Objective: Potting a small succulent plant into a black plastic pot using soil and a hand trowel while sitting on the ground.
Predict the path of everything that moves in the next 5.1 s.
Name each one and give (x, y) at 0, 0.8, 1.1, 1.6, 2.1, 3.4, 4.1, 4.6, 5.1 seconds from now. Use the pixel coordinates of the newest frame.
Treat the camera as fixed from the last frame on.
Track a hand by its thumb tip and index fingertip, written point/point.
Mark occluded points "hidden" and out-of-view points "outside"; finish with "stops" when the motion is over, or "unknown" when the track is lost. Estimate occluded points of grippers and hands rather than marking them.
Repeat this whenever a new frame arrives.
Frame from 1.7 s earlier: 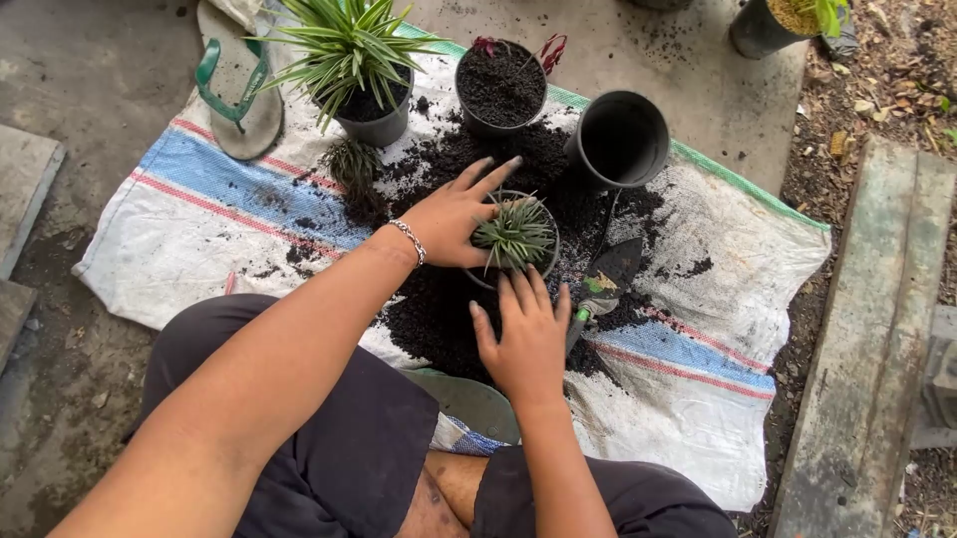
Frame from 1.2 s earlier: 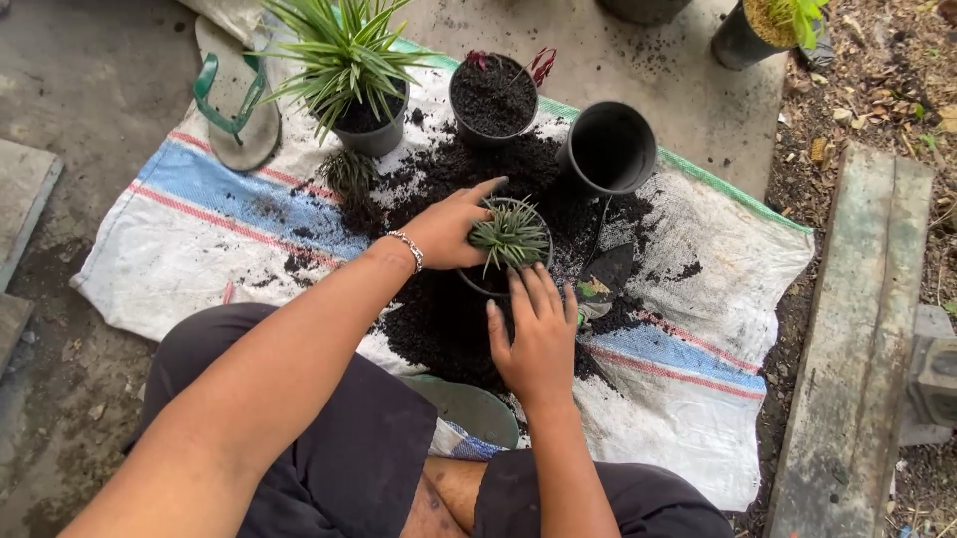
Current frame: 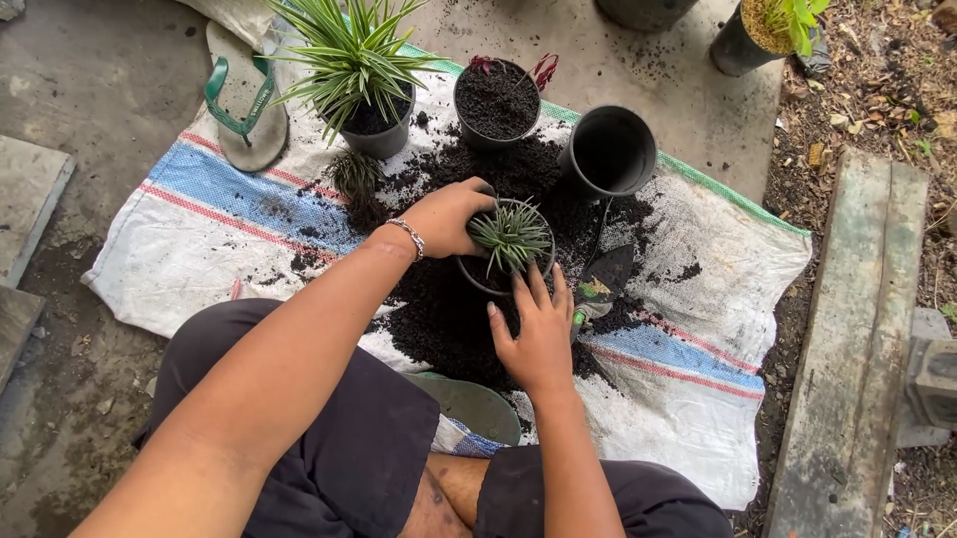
black pot with small spiky succulent: (505, 248) (505, 248) (505, 248) (502, 243) (505, 245) (718, 231) stops
black plastic pot without a plant: (609, 152) (609, 152) (609, 152) (609, 152) (609, 152) (609, 152) (616, 184) (558, 261) (442, 294)
hand trowel with green and black handle: (595, 293) (595, 293) (595, 293) (595, 293) (595, 293) (595, 293) (595, 293) (595, 302) (596, 326)
left hand: (484, 255)/(497, 217) (476, 253)/(493, 214) (481, 259)/(492, 213) (491, 271)/(504, 221) (498, 260)/(500, 191) (566, 266)/(563, 230) (542, 212)/(519, 175) (549, 316)/(571, 171) (439, 334)/(481, 214)
right hand: (491, 309)/(511, 275) (474, 300)/(489, 274) (481, 295)/(492, 266) (500, 284)/(512, 282) (531, 283)/(537, 270) (723, 260)/(711, 274) (622, 231)/(609, 216) (581, 326)/(604, 336) (584, 364)/(597, 352)

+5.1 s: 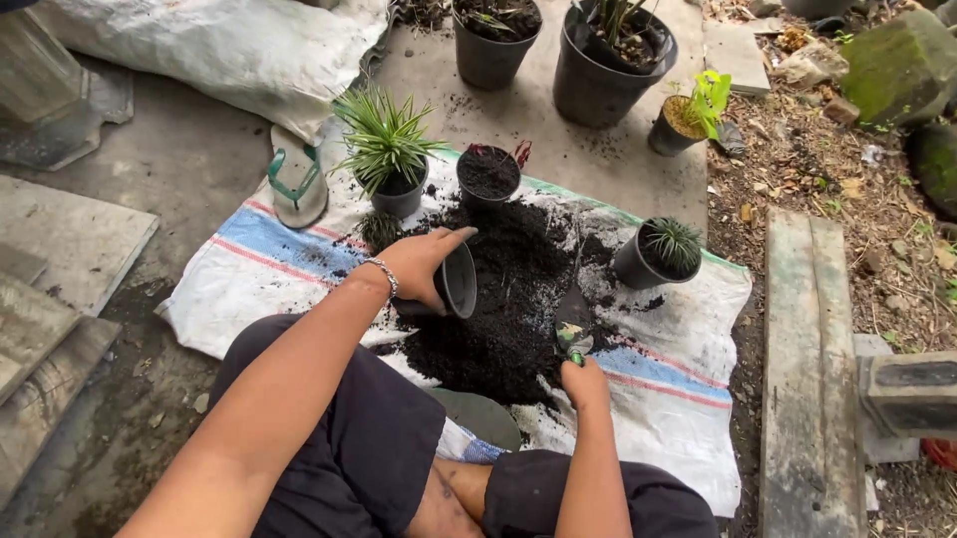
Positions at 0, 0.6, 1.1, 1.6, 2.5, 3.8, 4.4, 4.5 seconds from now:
black plastic pot without a plant: (444, 281) (431, 310) (453, 321) (480, 292) (503, 262) (496, 259) (472, 249) (473, 242)
hand trowel with green and black handle: (571, 335) (556, 376) (527, 355) (543, 323) (573, 295) (557, 291) (556, 277) (534, 280)
left hand: (443, 313)/(470, 226) (417, 335)/(463, 261) (453, 348)/(486, 282) (479, 321)/(492, 257) (509, 257)/(489, 229) (490, 250)/(475, 237) (458, 234)/(459, 238) (459, 229)/(453, 227)
right hand: (565, 367)/(576, 363) (573, 401)/(582, 400) (527, 389)/(537, 385) (542, 346)/(545, 358) (570, 326)/(580, 331) (555, 326)/(560, 325) (548, 312)/(564, 313) (532, 313)/(539, 312)

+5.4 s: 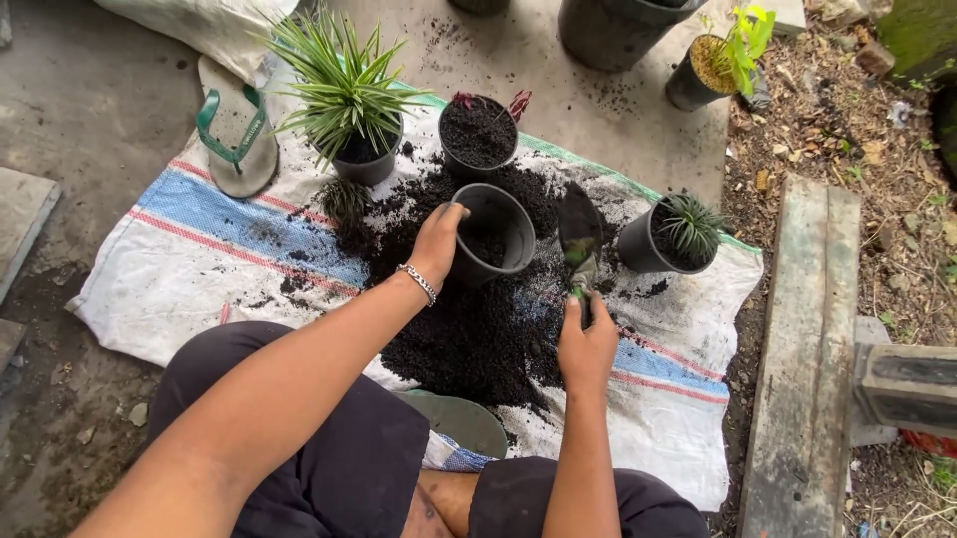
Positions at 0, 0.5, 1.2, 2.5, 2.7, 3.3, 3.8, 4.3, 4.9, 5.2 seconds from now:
black plastic pot without a plant: (487, 235) (486, 233) (511, 226) (491, 309) (495, 309) (486, 268) (431, 251) (464, 261) (506, 284) (479, 258)
hand trowel with green and black handle: (580, 257) (583, 272) (582, 247) (575, 351) (576, 355) (583, 349) (504, 350) (547, 338) (569, 334) (588, 326)
left hand: (472, 209)/(463, 205) (472, 210)/(456, 207) (506, 212)/(482, 198) (467, 289)/(477, 280) (476, 293)/(478, 266) (452, 244)/(465, 251) (413, 231)/(382, 218) (466, 263)/(432, 253) (483, 283)/(470, 256) (457, 258)/(449, 239)
right hand: (570, 299)/(587, 292) (576, 305)/(589, 306) (575, 279)/(582, 275) (567, 399)/(552, 397) (564, 415)/(562, 394) (560, 403)/(556, 398) (463, 393)/(496, 373) (533, 380)/(538, 365) (545, 413)/(572, 364) (563, 376)/(585, 364)

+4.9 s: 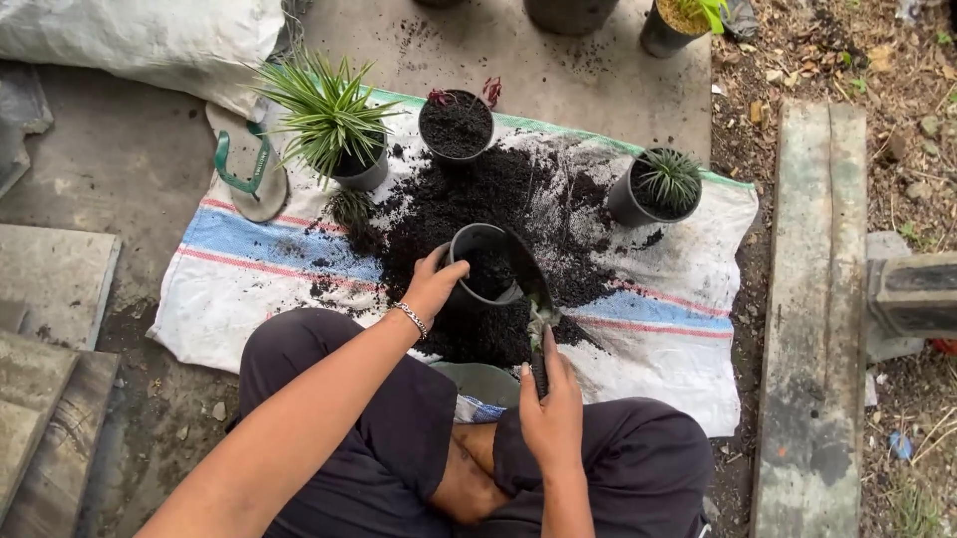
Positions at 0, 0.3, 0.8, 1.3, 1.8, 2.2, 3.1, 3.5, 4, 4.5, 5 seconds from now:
black plastic pot without a plant: (486, 267) (463, 248) (442, 234) (434, 237) (464, 254) (460, 248) (434, 239) (457, 251) (472, 256) (480, 254) (481, 256)
hand trowel with green and black handle: (538, 303) (563, 293) (520, 274) (504, 281) (531, 266) (556, 254) (501, 294) (540, 273) (549, 287) (569, 298) (515, 326)
left hand: (463, 270)/(454, 247) (440, 251)/(435, 235) (423, 237)/(418, 229) (416, 242)/(413, 234) (446, 254)/(434, 236) (438, 248)/(438, 239) (412, 243)/(406, 232) (440, 252)/(424, 232) (471, 258)/(442, 236) (493, 252)/(448, 233) (483, 248)/(442, 234)
right hand: (525, 372)/(545, 329) (544, 339)/(568, 326) (512, 312)/(528, 296) (508, 309)/(507, 302) (534, 316)/(544, 295) (553, 287)/(567, 277) (513, 323)/(517, 315) (539, 312)/(550, 300) (553, 329)/(563, 302) (572, 330)/(582, 313) (509, 368)/(529, 351)

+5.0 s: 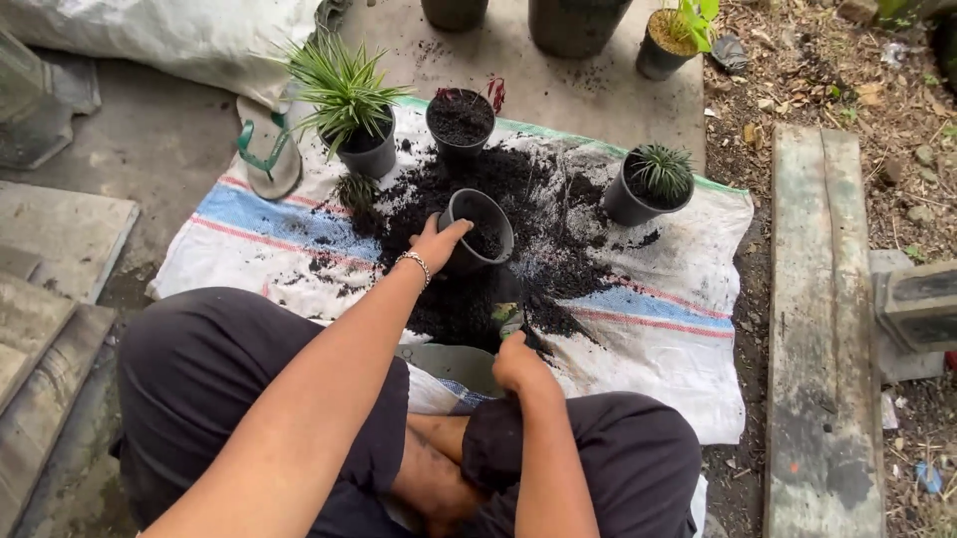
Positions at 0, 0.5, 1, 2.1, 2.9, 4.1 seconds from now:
black plastic pot without a plant: (474, 232) (431, 216) (435, 239) (410, 217) (410, 214) (436, 233)
hand trowel with green and black handle: (507, 315) (480, 288) (521, 240) (479, 271) (522, 236) (490, 232)
left hand: (476, 217)/(438, 213) (415, 215)/(397, 210) (412, 246)/(406, 218) (379, 229)/(389, 236) (385, 224)/(390, 209) (406, 233)/(406, 216)
right hand: (499, 356)/(521, 344) (479, 323)/(492, 309) (518, 284)/(537, 271) (494, 298)/(500, 296) (525, 280)/(539, 265) (499, 279)/(511, 255)

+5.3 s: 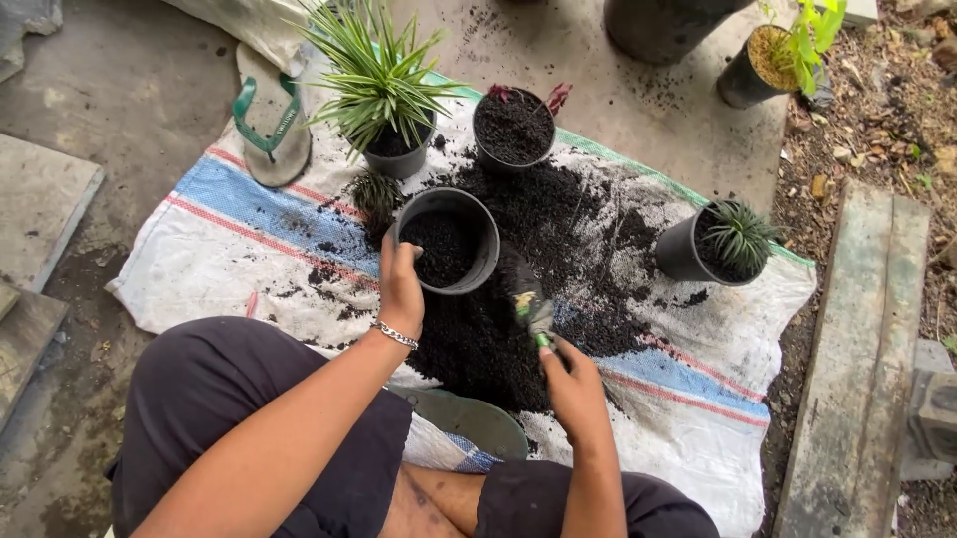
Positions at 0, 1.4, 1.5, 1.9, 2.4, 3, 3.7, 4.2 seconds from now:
black plastic pot without a plant: (444, 242) (439, 234) (434, 235) (449, 242) (458, 244) (422, 239) (470, 255) (429, 226)
hand trowel with green and black handle: (528, 306) (512, 323) (511, 320) (545, 309) (589, 283) (505, 300) (571, 292) (553, 283)
left hand: (409, 250)/(413, 220) (419, 243)/(409, 228) (412, 241)/(403, 229) (415, 247)/(424, 224) (425, 249)/(439, 223) (403, 242)/(388, 230) (440, 252)/(433, 223) (398, 224)/(415, 226)
right hand: (546, 354)/(546, 339) (520, 363)/(533, 347) (522, 361)/(532, 346) (562, 364)/(564, 347) (587, 346)/(607, 321) (513, 346)/(525, 322) (576, 354)/(592, 327) (548, 331)/(564, 314)

